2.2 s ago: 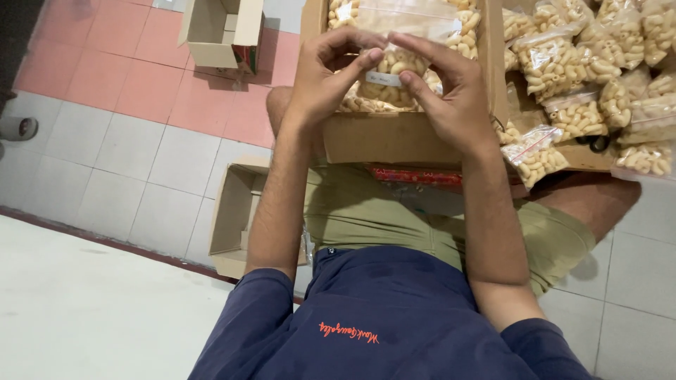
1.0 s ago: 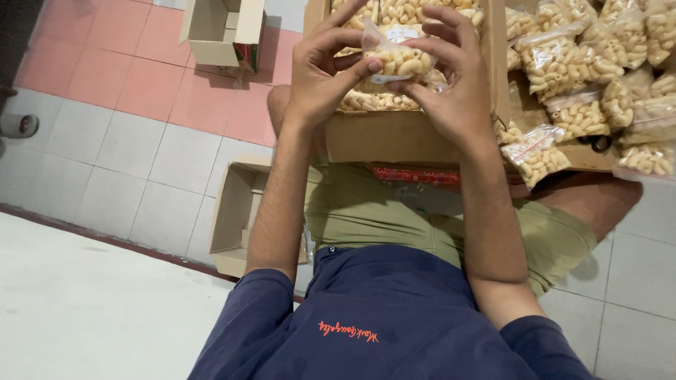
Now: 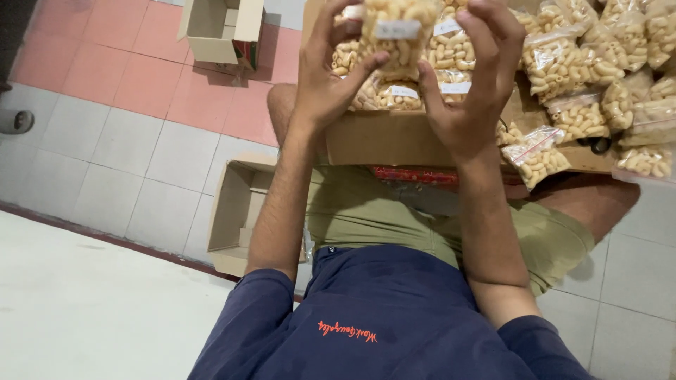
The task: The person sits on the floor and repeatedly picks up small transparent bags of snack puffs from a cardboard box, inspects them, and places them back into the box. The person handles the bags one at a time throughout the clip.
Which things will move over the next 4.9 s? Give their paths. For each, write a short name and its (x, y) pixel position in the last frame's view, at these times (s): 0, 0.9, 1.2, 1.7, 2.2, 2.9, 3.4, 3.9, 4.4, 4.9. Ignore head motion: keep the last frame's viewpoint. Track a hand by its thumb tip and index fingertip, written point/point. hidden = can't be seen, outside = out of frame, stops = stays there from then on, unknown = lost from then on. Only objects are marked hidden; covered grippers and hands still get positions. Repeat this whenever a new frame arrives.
clear labeled bag of snack puffs: (396, 38) (359, 49) (357, 48) (365, 44) (379, 43) stops
clear labeled bag of snack puffs with red zip: (509, 133) (509, 133) (509, 133) (509, 133) (509, 133) (509, 133) (506, 105) (580, 38) (430, 49) (420, 50)
left hand: (387, 53)/(357, 5) (340, 54)/(327, 24) (339, 47)/(329, 47) (351, 35)/(343, 19) (369, 52)/(361, 38) (373, 49)/(363, 39) (365, 56)/(362, 45) (370, 59)/(363, 45) stops
right hand: (422, 52)/(464, 15) (361, 59)/(351, 28) (367, 61)/(357, 32) (419, 75)/(414, 64) (449, 72)/(443, 63) (548, 87)/(557, 63) (498, 119)/(514, 104) (543, 59)/(597, 15) (435, 80)/(448, 40) (436, 79)/(443, 46)

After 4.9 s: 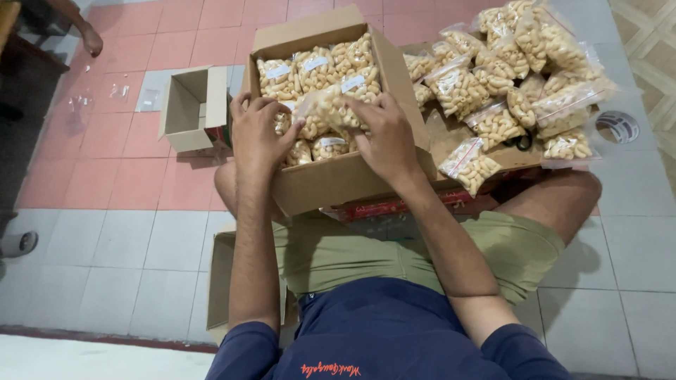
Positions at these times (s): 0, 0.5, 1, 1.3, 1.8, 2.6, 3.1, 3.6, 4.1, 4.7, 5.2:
clear labeled bag of snack puffs with red zip: (330, 110) (331, 106) (328, 104) (323, 100) (369, 94) (328, 91) (333, 101) (329, 109) (331, 113) stops
left hand: (300, 125)/(287, 115) (301, 126)/(287, 115) (301, 125)/(287, 115) (300, 125)/(286, 115) (337, 122)/(342, 126) (299, 99)/(304, 99) (312, 108)/(317, 97) (325, 117)/(328, 104) (327, 118)/(326, 105) stops
right hand: (353, 128)/(346, 103) (341, 124)/(346, 98) (340, 124)/(345, 98) (333, 126)/(346, 100) (363, 99)/(382, 81) (355, 107)/(361, 81) (340, 121)/(337, 92) (336, 118)/(338, 103) (340, 111)/(364, 76) (334, 116)/(337, 107) (342, 115)/(340, 111)

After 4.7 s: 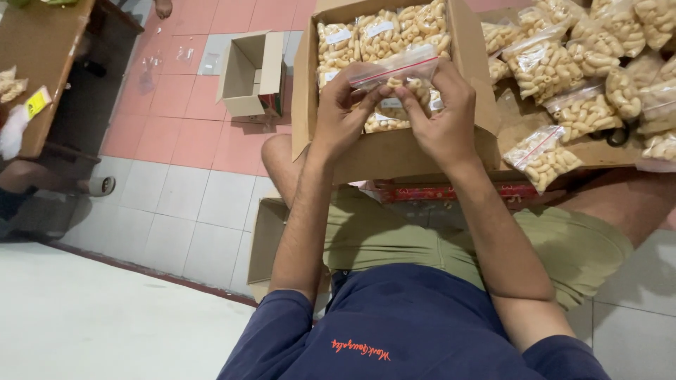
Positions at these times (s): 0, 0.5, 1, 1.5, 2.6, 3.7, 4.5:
clear labeled bag of snack puffs with red zip: (394, 84) (397, 85) (395, 87) (398, 84) (405, 87) (392, 98) (405, 85)
left hand: (388, 88)/(389, 74) (391, 89)/(390, 76) (392, 89)/(390, 82) (392, 87)/(390, 65) (380, 79)/(384, 79) (362, 76)/(345, 63) (391, 92)/(382, 67)
right hand: (396, 84)/(401, 75) (405, 84)/(404, 79) (402, 82)/(405, 80) (402, 79)/(406, 70) (423, 73)/(413, 68) (374, 120)/(392, 67) (387, 92)/(405, 63)

